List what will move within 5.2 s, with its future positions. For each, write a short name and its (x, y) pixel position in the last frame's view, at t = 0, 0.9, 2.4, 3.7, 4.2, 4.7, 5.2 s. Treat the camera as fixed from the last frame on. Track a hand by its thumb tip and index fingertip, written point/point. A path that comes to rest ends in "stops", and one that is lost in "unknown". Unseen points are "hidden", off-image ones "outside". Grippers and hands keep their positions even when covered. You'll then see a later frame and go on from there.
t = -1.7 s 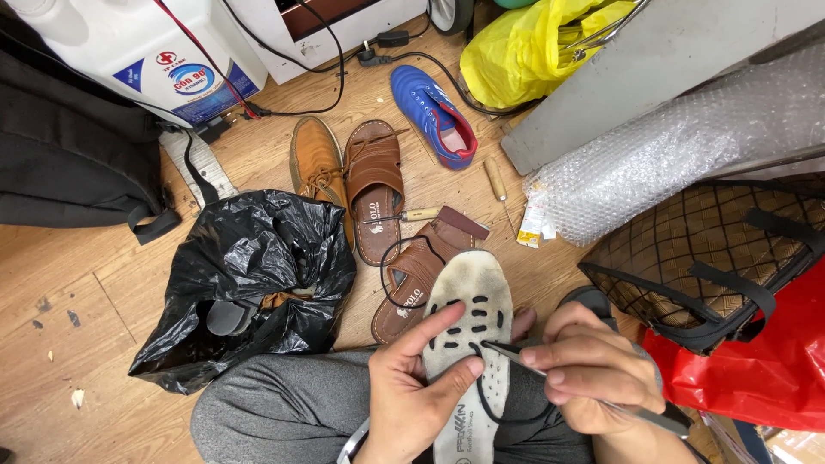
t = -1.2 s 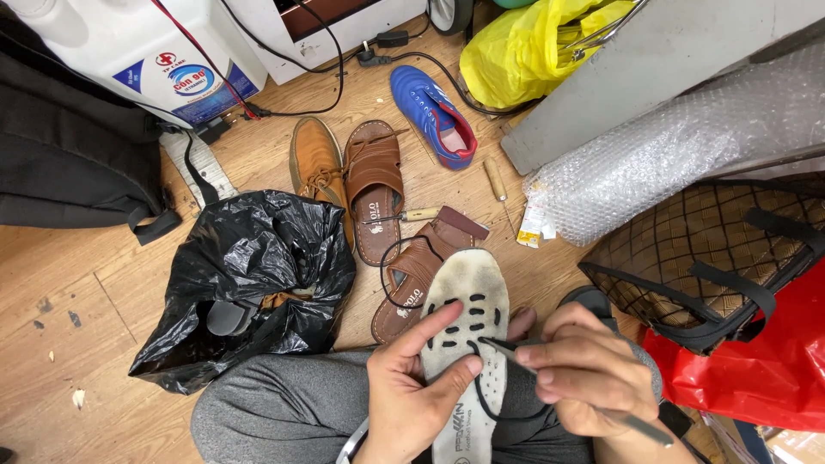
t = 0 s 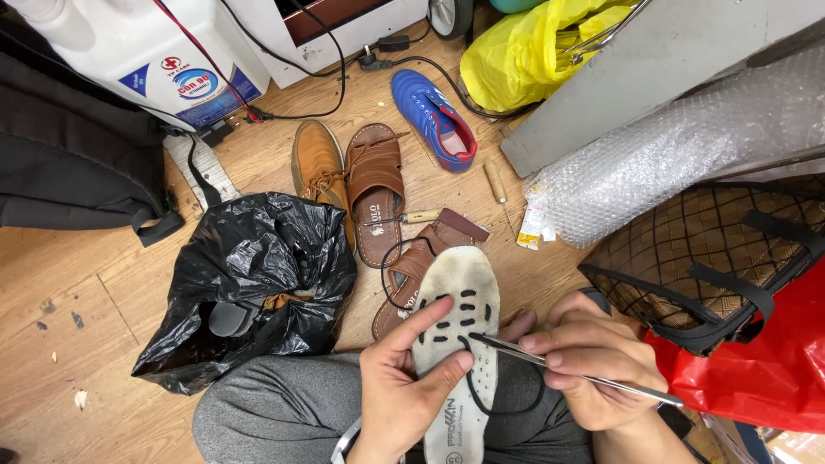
metal tweezers: (575, 370) (570, 386) (574, 381) (573, 365) (573, 374) stops
right hand: (546, 377)/(551, 366) (543, 393)/(545, 386) (544, 384)/(549, 377) (545, 370)/(551, 361) (545, 379)/(546, 371) (551, 377)/(558, 368) (550, 371)/(558, 366)

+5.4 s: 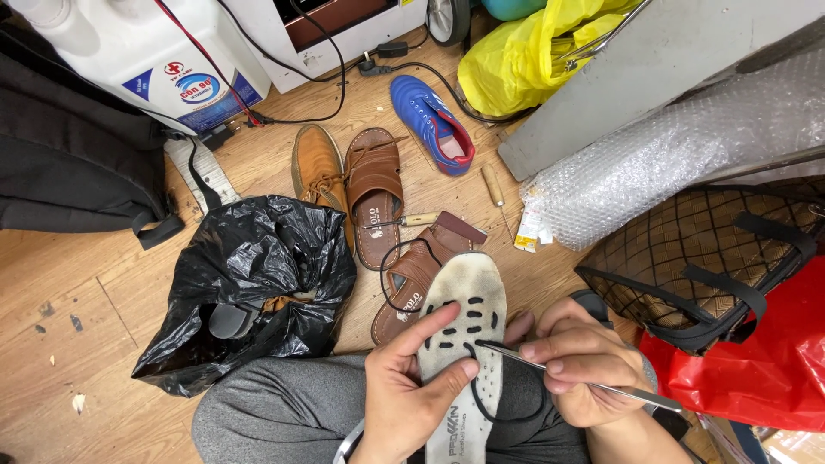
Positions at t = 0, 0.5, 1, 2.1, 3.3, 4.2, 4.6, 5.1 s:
metal tweezers: (577, 375) (578, 374) (578, 382) (599, 333) (570, 326) (567, 341) (564, 332) (561, 329)
right hand: (549, 378)/(554, 370) (552, 377)/(557, 370) (551, 383)/(556, 375) (591, 344)/(588, 335) (566, 334)/(561, 331) (558, 355)/(560, 347) (557, 344)/(555, 337) (556, 341)/(554, 334)

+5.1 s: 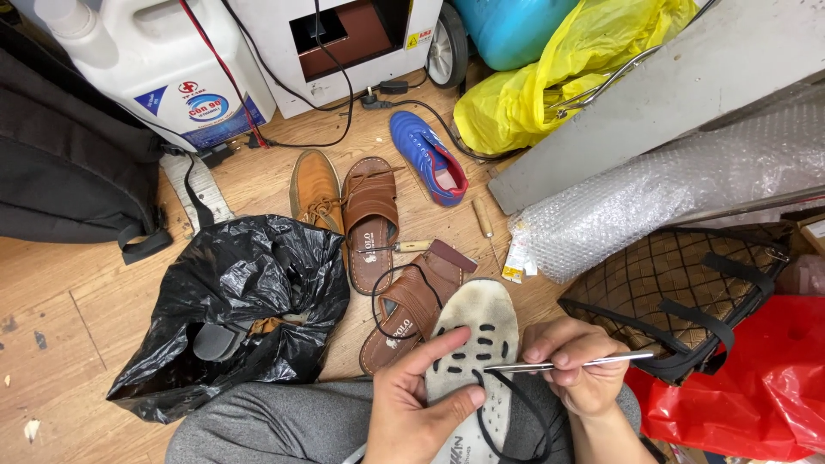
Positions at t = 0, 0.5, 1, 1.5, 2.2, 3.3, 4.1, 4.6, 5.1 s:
white insole threaded with black lace: (476, 371) (475, 379) (472, 385) (472, 388) (471, 388) (460, 352) stops
metal tweezers: (569, 363) (567, 363) (579, 373) (580, 388) (575, 385) (549, 330) (543, 325) stops
left hand: (481, 399)/(471, 337) (483, 403)/(475, 341) (480, 407)/(469, 344) (482, 409)/(471, 345) (482, 412)/(470, 348) (466, 384)/(458, 348) (475, 385)/(468, 351) (470, 385)/(466, 351) (474, 387)/(461, 348)
right hand: (565, 375)/(562, 368) (565, 372)/(562, 365) (575, 386)/(571, 377) (572, 402)/(571, 395) (561, 398)/(564, 390) (543, 343)/(539, 325) (538, 328)/(531, 325) (532, 327)/(525, 324) (531, 328)/(526, 319)

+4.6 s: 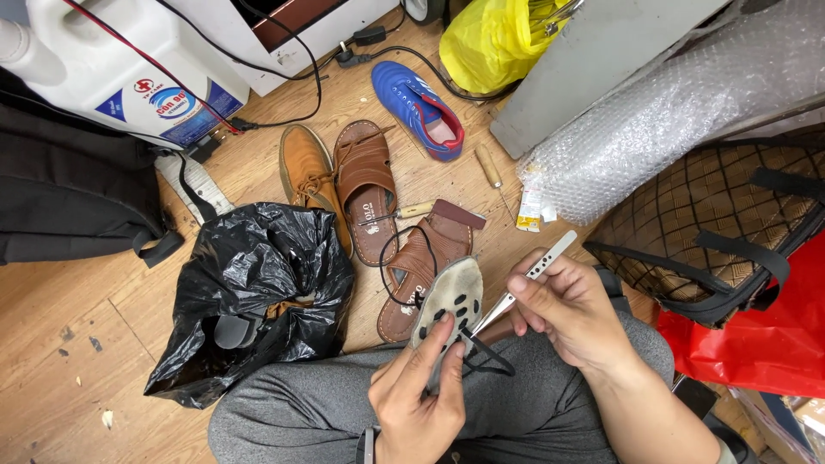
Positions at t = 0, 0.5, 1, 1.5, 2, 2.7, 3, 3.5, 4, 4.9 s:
white insole threaded with black lace: (447, 321) (447, 324) (449, 331) (445, 330) (446, 332) (450, 338) (446, 337) (446, 337) (450, 341) (483, 376)
metal tweezers: (523, 284) (524, 282) (524, 283) (530, 282) (528, 283) (535, 283) (533, 282) (531, 282) (537, 281) (561, 246)
left hand: (456, 352)/(445, 319) (459, 354)/(441, 317) (460, 356)/(444, 320) (457, 352)/(441, 312) (459, 353)/(440, 314) (462, 357)/(442, 313) (459, 355)/(440, 314) (458, 354)/(441, 312) (462, 353)/(442, 308) (495, 386)/(469, 332)
right hand: (518, 285)/(512, 282) (518, 286)/(512, 277) (515, 290)/(510, 282) (524, 286)/(517, 278) (519, 290)/(513, 277) (524, 288)/(519, 283) (523, 289)/(521, 281) (518, 289)/(515, 281) (529, 285)/(527, 275) (562, 240)/(560, 246)

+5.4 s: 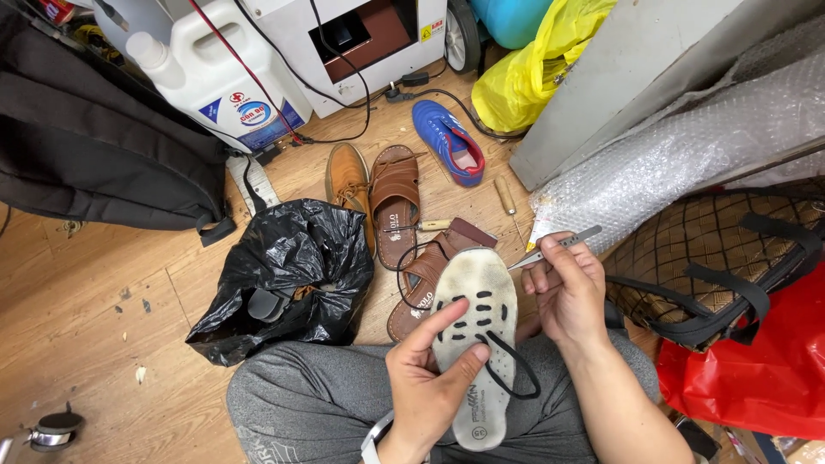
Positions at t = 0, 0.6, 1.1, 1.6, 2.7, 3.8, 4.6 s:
white insole threaded with black lace: (477, 343) (411, 258) (405, 252) (409, 271) stops
metal tweezers: (554, 247) (560, 222) (506, 251) (496, 285) (490, 287) stops
left hand: (486, 356)/(469, 304) (421, 279)/(407, 232) (408, 270)/(401, 231) (412, 286)/(409, 243) (409, 291)/(406, 250) stops
right hand: (553, 246)/(551, 248) (557, 230)/(548, 216) (509, 259)/(501, 255) (489, 303)/(484, 294) (483, 296)/(481, 297) (476, 315)/(474, 308) (475, 301)/(473, 299)

